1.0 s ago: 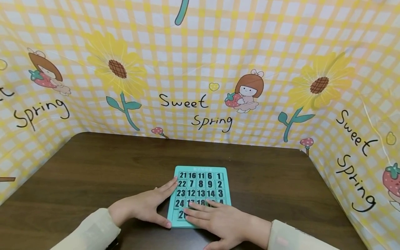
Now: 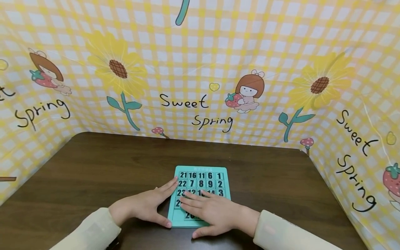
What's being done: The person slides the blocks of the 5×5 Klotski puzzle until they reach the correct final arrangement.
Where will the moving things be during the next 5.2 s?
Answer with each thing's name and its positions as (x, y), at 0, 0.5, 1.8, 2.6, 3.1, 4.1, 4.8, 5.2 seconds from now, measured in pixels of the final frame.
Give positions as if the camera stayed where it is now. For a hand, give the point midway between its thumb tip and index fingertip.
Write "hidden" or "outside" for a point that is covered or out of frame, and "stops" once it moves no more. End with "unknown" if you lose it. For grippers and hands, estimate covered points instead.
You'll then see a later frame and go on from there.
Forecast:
teal number tile 24: (179, 206) (179, 209) (179, 215) stops
teal number tile 23: (181, 192) (181, 192) (181, 196) (180, 204) stops
teal number tile 22: (182, 183) (182, 183) (182, 183) (182, 183) (182, 184) (181, 193) stops

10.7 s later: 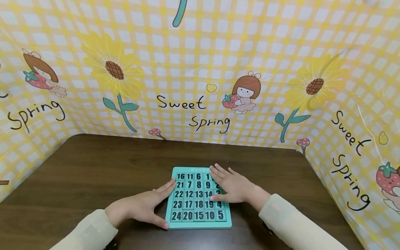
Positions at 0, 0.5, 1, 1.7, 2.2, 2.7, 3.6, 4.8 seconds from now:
teal number tile 2: (217, 185) (217, 185) hidden hidden (217, 177) stops
teal number tile 3: (218, 194) (218, 194) (218, 194) (218, 194) (218, 194) (218, 191) (218, 185) (218, 185)
teal number tile 4: (219, 205) (219, 205) (219, 205) (219, 205) (219, 205) (219, 205) (219, 204) (218, 195)
right hand: (203, 183) (211, 190) unknown

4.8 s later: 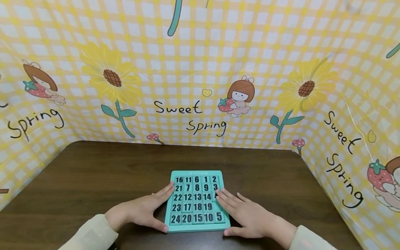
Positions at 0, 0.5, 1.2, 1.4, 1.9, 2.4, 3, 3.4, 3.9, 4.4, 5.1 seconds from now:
teal number tile 20: (187, 219) (187, 219) (187, 219) (187, 219) (187, 219) (187, 219) (187, 219) (187, 219) (187, 219) (187, 218) (196, 218)
teal number tile 5: (219, 217) (219, 216) (218, 206) stops
teal number tile 10: (209, 217) (209, 217) (209, 217) (209, 217) (209, 217) (219, 217) hidden hidden hidden hidden hidden
right hand: (212, 212) (215, 234) (213, 222) (211, 223) (207, 229) (216, 229) (200, 230) (198, 232) unknown

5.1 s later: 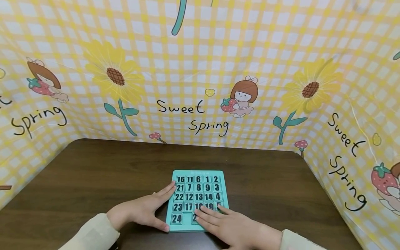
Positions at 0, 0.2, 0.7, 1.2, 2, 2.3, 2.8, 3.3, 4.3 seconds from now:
teal number tile 24: (177, 219) (177, 219) (177, 219) (177, 218) (185, 218) stops
teal number tile 23: (178, 208) (178, 208) (178, 208) (178, 208) (178, 208) (178, 208) (177, 210) (177, 213) (177, 218)
right hand: (196, 233) (200, 233) (184, 233) (179, 233) unknown

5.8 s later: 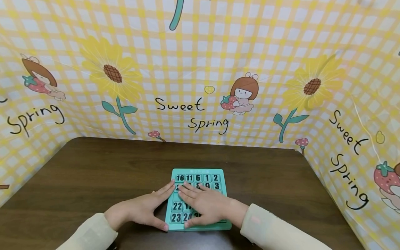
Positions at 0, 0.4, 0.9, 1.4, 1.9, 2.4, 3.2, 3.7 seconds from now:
teal number tile 16: (180, 178) (180, 178) (180, 178) (180, 182) (179, 186) stops
teal number tile 11: (189, 178) (189, 178) (189, 178) (189, 178) (189, 178) (189, 178) (184, 179) (180, 178)
right hand: (174, 206) (175, 213) (177, 197) unknown

